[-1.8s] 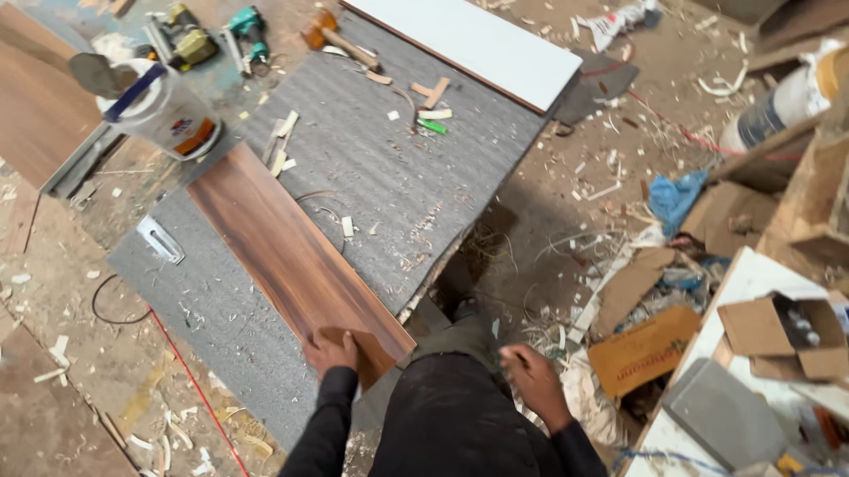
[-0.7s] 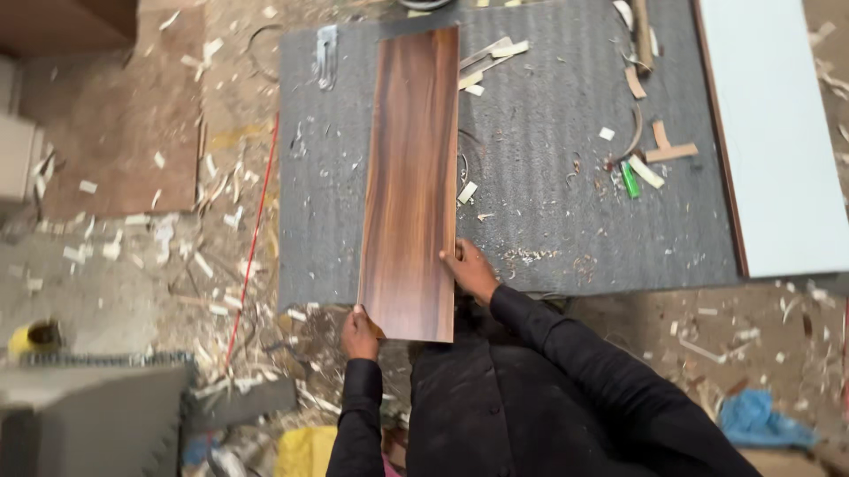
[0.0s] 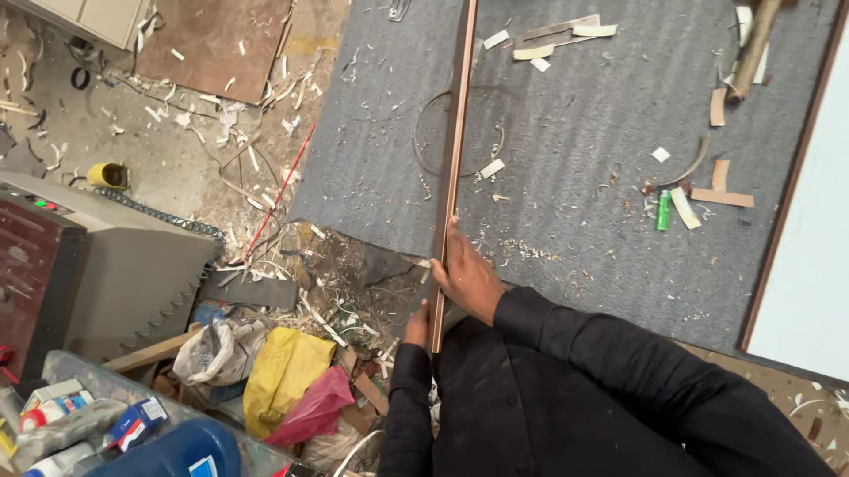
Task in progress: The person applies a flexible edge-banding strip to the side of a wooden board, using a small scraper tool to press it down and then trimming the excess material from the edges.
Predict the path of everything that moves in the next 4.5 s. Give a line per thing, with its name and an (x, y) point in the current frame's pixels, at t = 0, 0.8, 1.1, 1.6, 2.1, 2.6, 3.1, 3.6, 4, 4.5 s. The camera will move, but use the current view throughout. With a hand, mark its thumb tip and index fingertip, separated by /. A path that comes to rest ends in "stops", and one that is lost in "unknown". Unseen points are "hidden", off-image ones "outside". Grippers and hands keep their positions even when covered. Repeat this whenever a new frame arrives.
wood-grain laminated board: (454, 159) (447, 155) (445, 155) (445, 177) (445, 177) (445, 178) (446, 173) (441, 165) (453, 156) (574, 254)
left hand: (424, 293)/(435, 308) (440, 290)/(427, 261) (432, 281)/(423, 253) (429, 281)/(424, 256) (427, 280)/(421, 254) (425, 282)/(421, 253) (426, 280)/(422, 254) (439, 290)/(422, 252) (430, 295)/(417, 259) (401, 337)/(431, 309)
right hand: (433, 264)/(454, 219) (428, 257)/(452, 202) (437, 259)/(439, 215) (443, 284)/(431, 250) (446, 298)/(433, 272) (449, 302)/(433, 274) (447, 297)/(431, 271) (437, 261)/(438, 219) (432, 194)/(465, 164) (634, 243)/(628, 247)

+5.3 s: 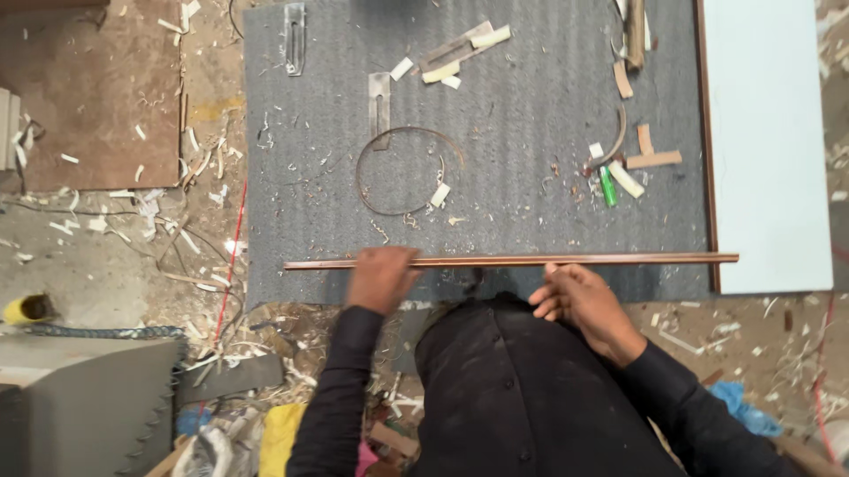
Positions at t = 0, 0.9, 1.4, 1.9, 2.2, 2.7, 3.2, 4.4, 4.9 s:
wood-grain laminated board: (511, 261) (469, 271) (458, 276) (374, 297) (390, 263) (464, 222) (472, 220) (493, 230) (492, 223)
slotted metal scraper blade: (295, 38) (295, 38) (271, 98) (252, 147) (546, 156) (792, 322) (654, 256) (810, 236) (768, 247)
left hand: (419, 274)/(415, 253) (490, 275)/(497, 274) (500, 291)/(503, 293) (430, 280)/(433, 256) (434, 260)/(433, 242) (482, 228)/(481, 211) (506, 231)/(499, 211) (559, 244)/(554, 219) (545, 244)/(557, 219)
right hand: (553, 267)/(546, 281) (371, 105)/(377, 107) (273, 186)/(282, 187) (325, 173)/(324, 178) (526, 237)/(522, 224) (769, 320)/(765, 319) (618, 268)/(633, 241) (773, 242)/(783, 238) (738, 244)/(737, 243)

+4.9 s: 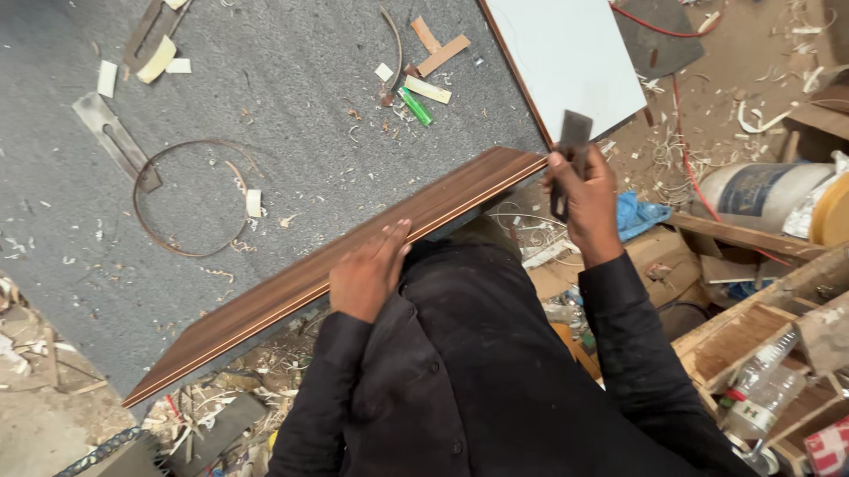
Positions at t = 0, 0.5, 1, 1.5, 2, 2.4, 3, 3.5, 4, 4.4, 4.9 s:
wood-grain laminated board: (348, 265) (336, 269) (310, 269) (297, 266) (284, 265) (287, 255) (309, 256) (329, 213) (498, 77) (541, 45) outside
slotted metal scraper blade: (569, 162) (558, 165) (539, 168) (532, 171) (519, 148) (514, 134) (511, 149) (548, 137) (664, 215) (639, 213) (594, 128)
left hand: (406, 248)/(404, 219) (293, 305)/(288, 294) (93, 420)/(98, 399) (101, 404)/(94, 378) (108, 394)/(105, 387) (100, 393)/(105, 392) (127, 381)/(133, 390) (204, 294)/(195, 281) (393, 37)/(398, 46) outside (391, 158)/(394, 149)
right hand: (555, 158)/(556, 154) (547, 157)/(545, 151) (532, 152)/(536, 153) (545, 143)/(541, 149) (513, 136)/(521, 139) (501, 121)/(510, 121) (493, 127)/(494, 141) (526, 164)/(527, 150) (634, 211)/(646, 195) (614, 204)/(626, 199) (574, 128)/(595, 115)

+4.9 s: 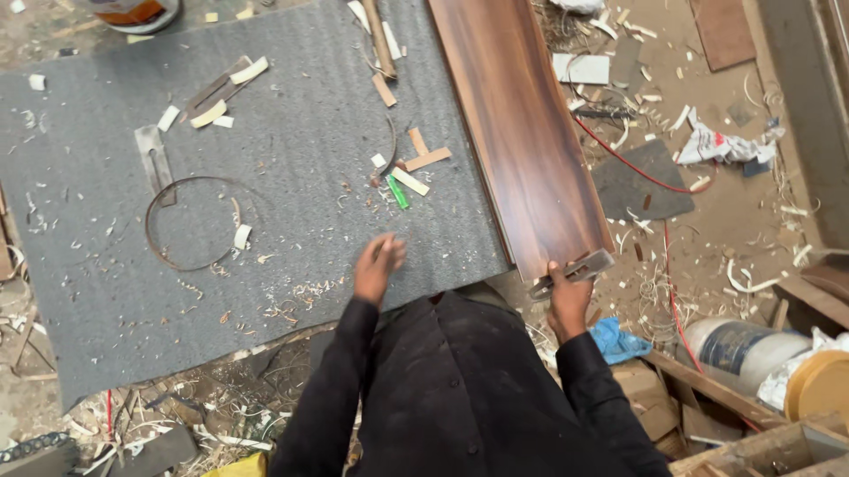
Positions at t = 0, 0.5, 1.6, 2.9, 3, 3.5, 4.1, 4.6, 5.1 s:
wood-grain laminated board: (520, 126) (461, 146) (339, 236) stops
slotted metal scraper blade: (572, 273) (537, 265) (287, 273) hidden hidden hidden hidden hidden hidden
left hand: (387, 243)/(394, 236) (307, 361)/(314, 351) (180, 474)/(186, 469) outside outside outside outside outside outside
right hand: (555, 268)/(575, 263) (510, 261)/(515, 257) (252, 283)/(266, 266) (8, 233)/(21, 229) outside outside outside outside outside

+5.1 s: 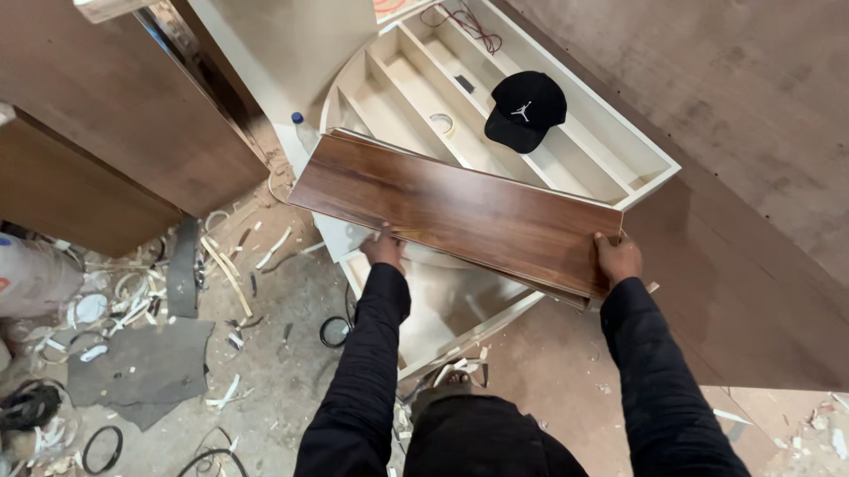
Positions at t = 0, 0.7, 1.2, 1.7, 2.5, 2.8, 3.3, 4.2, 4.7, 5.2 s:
wood-grain board with untrimmed edge banding: (458, 212) (471, 201) (568, 260) (512, 331) (444, 377) (466, 408) outside outside outside outside
left hand: (389, 226)/(385, 227) (378, 210)/(380, 213) (524, 195)/(545, 184) (552, 282)/(554, 278) (508, 316)/(505, 323) (503, 356)/(504, 364) outside outside outside outside
right hand: (597, 234)/(615, 235) (645, 226)/(644, 246) (586, 473)/(556, 457) (430, 458)/(405, 444) outside outside outside outside outside outside

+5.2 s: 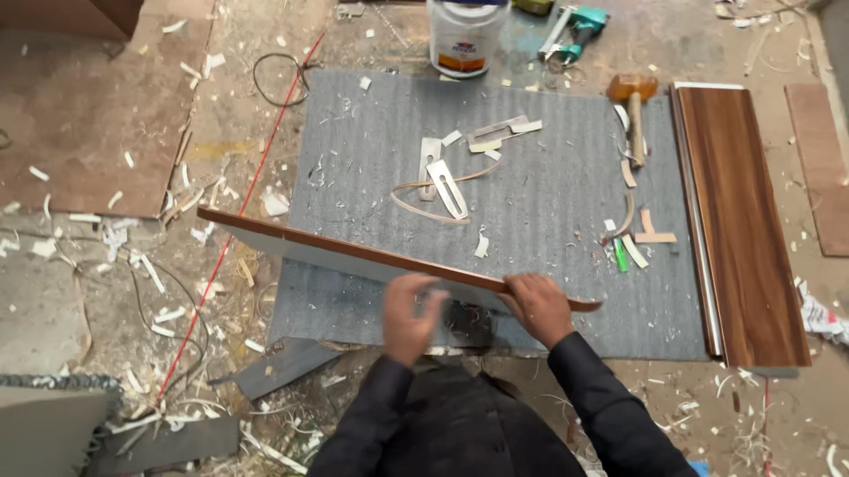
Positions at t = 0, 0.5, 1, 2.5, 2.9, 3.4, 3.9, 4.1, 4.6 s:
wood-grain board with untrimmed edge banding: (378, 265) (374, 278) (356, 270) (422, 246) (414, 244) (400, 238) (392, 239) (406, 238) (448, 239)
slotted metal scraper blade: (447, 189) (447, 189) (424, 193) (631, 288) (596, 280) (582, 277) (593, 275) (596, 269) (610, 274)
left hand: (439, 294)/(427, 277) (477, 312)/(475, 292) (491, 307)/(492, 289) (540, 274)/(537, 257) (556, 294)/(531, 253) (543, 286)/(519, 255) (543, 276)/(515, 255) (552, 281)/(520, 253) (554, 292)/(530, 251)
right hand: (502, 296)/(509, 280) (472, 229)/(479, 228) (433, 221)/(442, 212) (522, 309)/(542, 282) (510, 308)/(523, 278) (504, 303)/(510, 284) (510, 287)/(515, 279) (512, 299)/(518, 278) (521, 300)/(529, 270)

